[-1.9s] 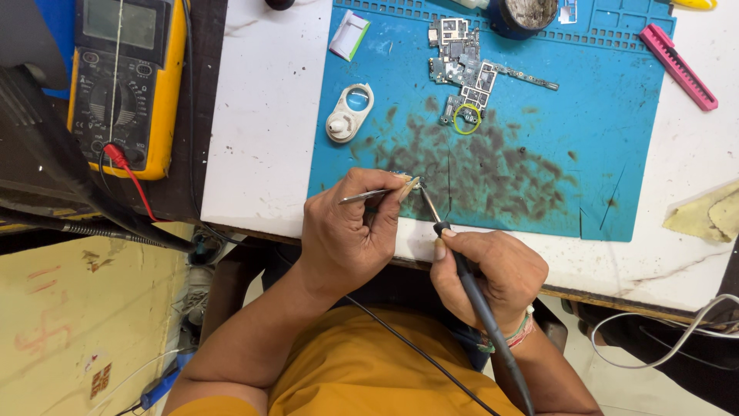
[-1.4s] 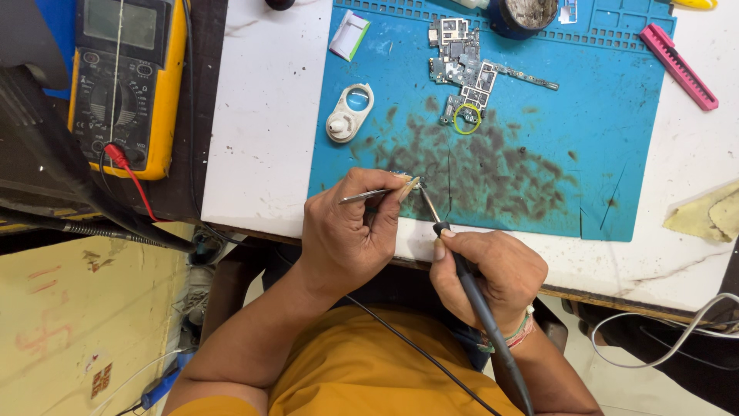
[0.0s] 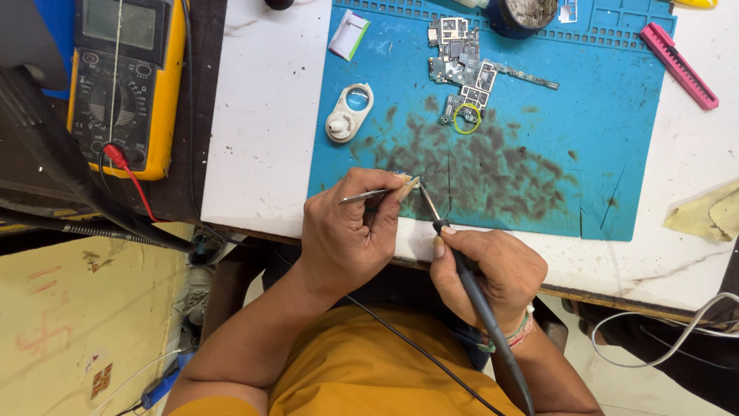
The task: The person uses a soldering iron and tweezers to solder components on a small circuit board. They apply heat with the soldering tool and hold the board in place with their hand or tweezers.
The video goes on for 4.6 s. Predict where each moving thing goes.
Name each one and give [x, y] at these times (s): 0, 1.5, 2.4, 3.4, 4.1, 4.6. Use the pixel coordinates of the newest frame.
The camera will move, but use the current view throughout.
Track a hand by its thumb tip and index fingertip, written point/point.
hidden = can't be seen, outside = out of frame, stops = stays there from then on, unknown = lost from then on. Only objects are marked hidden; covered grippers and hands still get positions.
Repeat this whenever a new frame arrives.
soldering iron with dark grey handle: [468, 281] [468, 284] [477, 258] [460, 222] [480, 272] [476, 273]
metal tweezers: [374, 193] [354, 181] [359, 191] [373, 192] [378, 196] [383, 197]
small blue circuit board: [415, 181] [415, 181] [415, 181] [425, 184] stops
left hand: [403, 190]/[393, 181] [387, 180]/[379, 166] [390, 191]/[378, 180] [398, 190]/[388, 178] [402, 191]/[392, 178] [406, 192]/[397, 179]
right hand: [442, 242]/[449, 233] [442, 245]/[452, 238] [442, 223]/[458, 204] [440, 192]/[454, 167] [456, 234]/[467, 219] [451, 234]/[461, 225]

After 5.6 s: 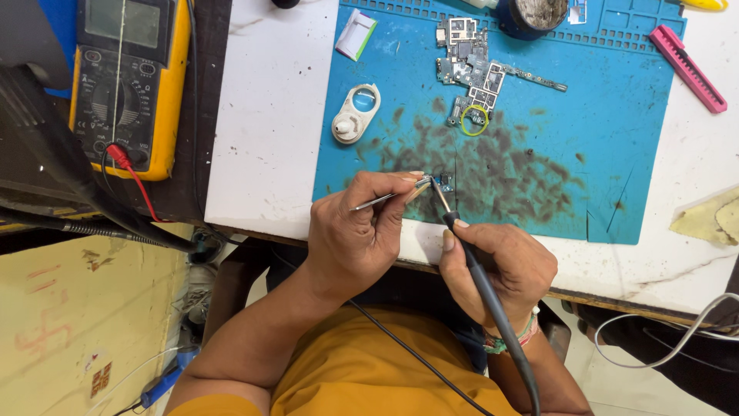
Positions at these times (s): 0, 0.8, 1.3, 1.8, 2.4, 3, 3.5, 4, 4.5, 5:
metal tweezers: [389, 196] [389, 196] hidden hidden hidden hidden hidden [376, 189] [383, 181] [387, 185]
left hand: [413, 189]/[404, 182] [413, 189]/[402, 182] [417, 137]/[394, 139] outside [420, 3]/outside [431, 1]/outside [375, 188]/[383, 155] [406, 190]/[409, 171] [406, 185]/[410, 167] [415, 186]/[408, 173]

